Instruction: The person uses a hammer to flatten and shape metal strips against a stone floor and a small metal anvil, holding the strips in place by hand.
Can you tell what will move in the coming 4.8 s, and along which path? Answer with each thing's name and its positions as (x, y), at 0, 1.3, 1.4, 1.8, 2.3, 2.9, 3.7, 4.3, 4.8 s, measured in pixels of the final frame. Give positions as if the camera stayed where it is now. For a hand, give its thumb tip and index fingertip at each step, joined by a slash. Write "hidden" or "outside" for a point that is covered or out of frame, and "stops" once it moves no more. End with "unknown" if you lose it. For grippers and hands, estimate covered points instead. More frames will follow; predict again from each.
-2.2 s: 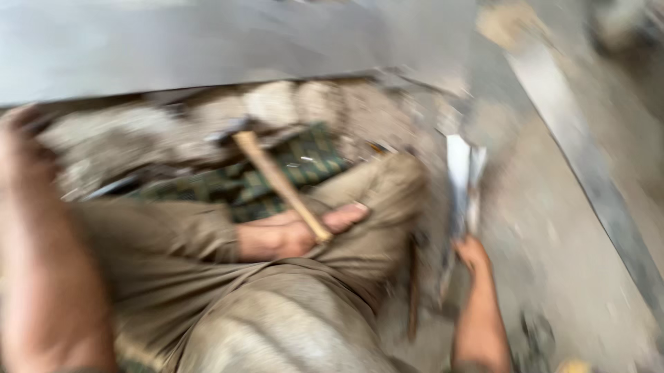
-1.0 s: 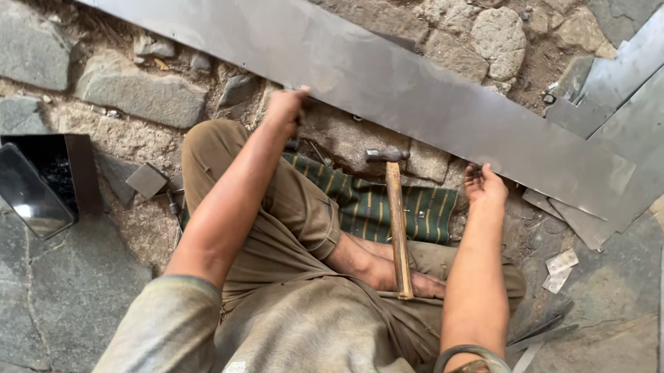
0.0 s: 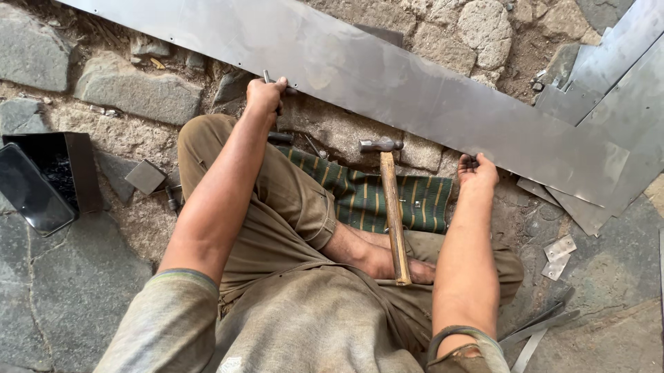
long sheet metal strip with holes: (322, 60) (323, 68) (322, 62) (322, 62) (319, 53) (325, 43) (335, 49) (329, 52) (337, 53)
wooden-handled ball-peen hammer: (391, 193) (606, 257) (631, 319) (416, 157) (428, 156) (391, 119) (386, 125) (375, 125) (385, 127)
thin steel punch: (268, 79) (366, 99) (369, 102) (349, 79) (303, 85) (305, 75) (303, 79) (272, 77) (261, 70)
left hand: (283, 77)/(285, 85) (368, 106)/(361, 100) (371, 110)/(368, 103) (354, 85)/(352, 82) (324, 81)/(320, 81) (324, 75)/(315, 81) (320, 75)/(315, 78) (290, 69)/(283, 71) (278, 66)/(271, 70)
right hand: (483, 154)/(479, 154) (539, 278)/(544, 234) (585, 308)/(601, 255) (407, 215)/(422, 211) (420, 203)/(409, 199) (396, 168)/(395, 173) (393, 158)/(395, 167) (384, 155)/(391, 165) (396, 160)/(399, 169)

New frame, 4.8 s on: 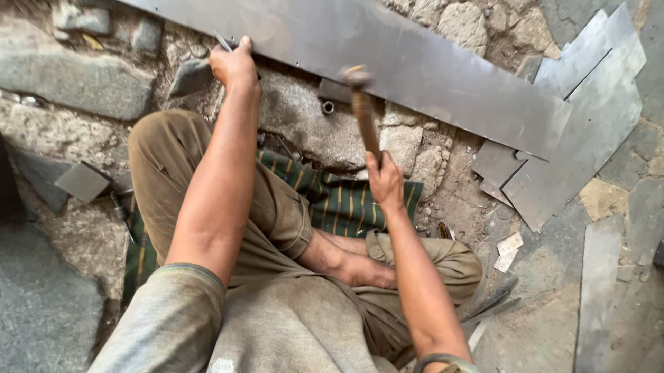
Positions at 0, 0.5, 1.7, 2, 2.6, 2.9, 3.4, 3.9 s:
long sheet metal strip with holes: (316, 33) (311, 26) (294, 29) (293, 20) (293, 20) (282, 25) (275, 26) (276, 25)
wooden-handled ball-peen hammer: (364, 117) (371, 120) (366, 121) (373, 119) (392, 122) (373, 113) (363, 112) (365, 115)
thin steel punch: (224, 44) (276, 59) (210, 49) (201, 34) (255, 58) (275, 61) (259, 57) (249, 53)
left hand: (245, 40)/(236, 43) (300, 60)/(294, 64) (234, 41)/(224, 44) (222, 37)/(221, 42) (274, 58)/(255, 64) (303, 61)/(291, 62) (286, 55)/(272, 55) (277, 51)/(263, 49)
right hand: (376, 153)/(375, 160) (379, 158)/(376, 167) (375, 158)/(376, 167) (379, 156)/(393, 154) (389, 156)/(383, 161) (376, 154)/(376, 164) (371, 154)/(373, 165) (373, 156)/(372, 169)

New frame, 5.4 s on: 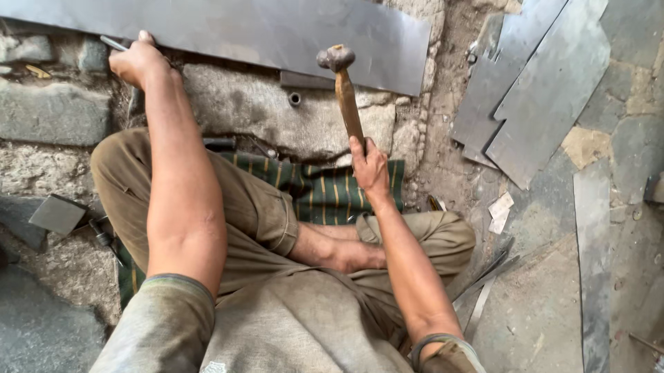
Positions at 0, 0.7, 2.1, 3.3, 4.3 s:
long sheet metal strip with holes: (187, 23) outside (252, 19) (224, 1) (253, 9)
wooden-handled ball-peen hammer: (348, 104) (363, 167) (371, 163) (355, 151) (332, 91)
thin steel punch: (115, 45) (200, 43) (234, 57) (285, 170) (285, 170)
small square steel block: (57, 214) (57, 214) (57, 214) (3, 133) (295, 55)
left hand: (147, 35)/(144, 37) (228, 32)/(232, 42) (257, 61)/(254, 68) (55, 134)/outside (299, 79)/(295, 33)
right hand: (354, 144)/(356, 154) (387, 149)/(392, 148) (369, 173)/(363, 173) (356, 181)/(341, 181) (346, 122)/(354, 118)

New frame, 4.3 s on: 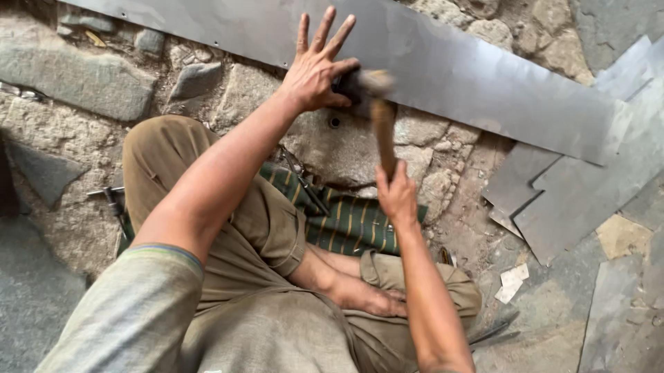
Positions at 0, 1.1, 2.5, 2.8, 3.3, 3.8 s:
long sheet metal strip with holes: (322, 36) (284, 21) (281, 16) (281, 16) (299, 16) (278, 6)
wooden-handled ball-peen hammer: (383, 130) (430, 169) (450, 172) (397, 208) (380, 220) (380, 220)
small square steel block: (351, 85) (343, 77) (343, 77) (333, 80) (313, 49) (327, 55)
left hand: (349, 108)/(356, 65) (250, 43)/(260, 31) (330, 99)/(308, 48) (315, 93)/(339, 52) (323, 79)/(312, 29) (341, 64)/(336, 31)
right hand: (390, 162)/(398, 158) (409, 202)/(407, 207) (418, 205)/(411, 204) (390, 229)/(376, 240) (447, 120)/(435, 126) (409, 97)/(402, 100)

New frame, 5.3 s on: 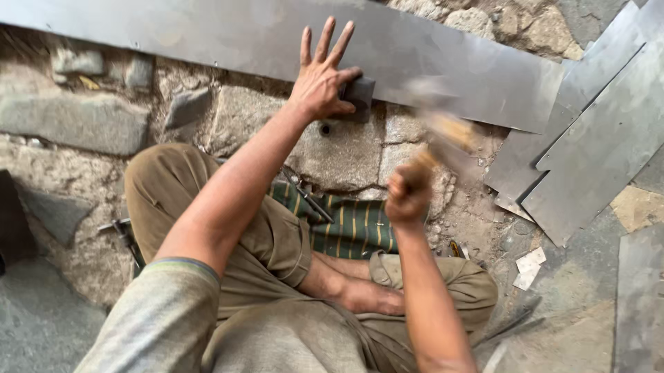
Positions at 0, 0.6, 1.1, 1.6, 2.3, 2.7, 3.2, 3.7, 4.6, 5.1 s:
long sheet metal strip with holes: (275, 39) (248, 23) (227, 29) (227, 29) (235, 36) (205, 26) (188, 29) (188, 29) (176, 28) (158, 28)
wooden-handled ball-peen hammer: (427, 157) (420, 171) (424, 146) (374, 127) (393, 188) (405, 212) (442, 168) (412, 123) (417, 212) (474, 183)
small square steel block: (358, 93) (351, 88) (337, 106) (338, 91) (334, 87) (334, 87) (303, 92) (341, 95) (344, 102) (304, 95)
left hand: (353, 111)/(356, 75) (259, 64)/(272, 54) (323, 124)/(340, 83) (331, 111)/(333, 71) (271, 84)/(265, 86) (246, 68)/(245, 72) (304, 116)/(302, 72) (336, 120)/(338, 81) (268, 72)/(267, 79) (303, 124)/(305, 77)
right hand: (398, 177)/(408, 154) (409, 196)/(402, 201) (411, 180)/(405, 178) (378, 160)/(385, 164) (387, 213)/(377, 223) (405, 230)/(387, 238) (422, 215)/(409, 208) (393, 171)/(389, 171) (412, 234)/(397, 243) (437, 238)/(427, 221)

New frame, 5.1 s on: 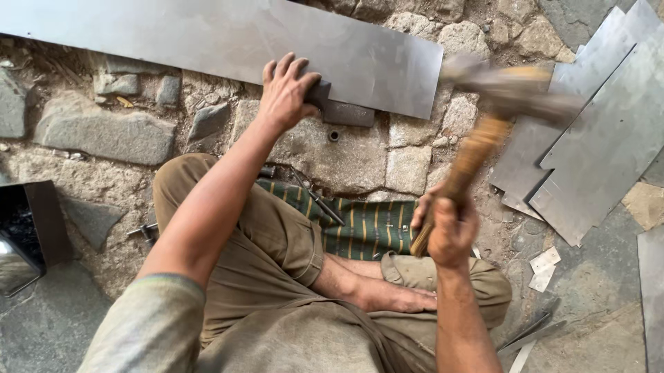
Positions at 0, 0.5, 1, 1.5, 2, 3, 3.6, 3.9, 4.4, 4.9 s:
long sheet metal strip with holes: (187, 35) (187, 35) (187, 35) (165, 36) (171, 42) (171, 42) (155, 27) (142, 33) stops
wooden-handled ball-peen hammer: (475, 153) (422, 118) (434, 160) (429, 182) (498, 138) (434, 148) (422, 179) (420, 172) (593, 243) (402, 200)
small square steel block: (316, 93) (338, 91) (336, 88) (336, 88) (306, 100) (360, 93) (339, 95) (339, 95) (337, 99) (332, 115)
left hand: (316, 121)/(317, 78) (343, 110)/(343, 76) (335, 94)/(321, 72) (257, 72)/(250, 77) (315, 119)/(308, 83) (348, 118)/(348, 80) (275, 75)/(274, 79) (296, 97)/(270, 75) (337, 128)/(340, 91) (334, 145)/(329, 114)
right hand: (444, 207)/(434, 195) (405, 164)/(402, 166) (418, 187)/(412, 189) (425, 207)/(408, 215) (457, 201)/(441, 187) (422, 179)/(416, 181) (419, 199)/(401, 208) (414, 198)/(400, 207) (485, 245)/(477, 215) (405, 219)/(396, 237)

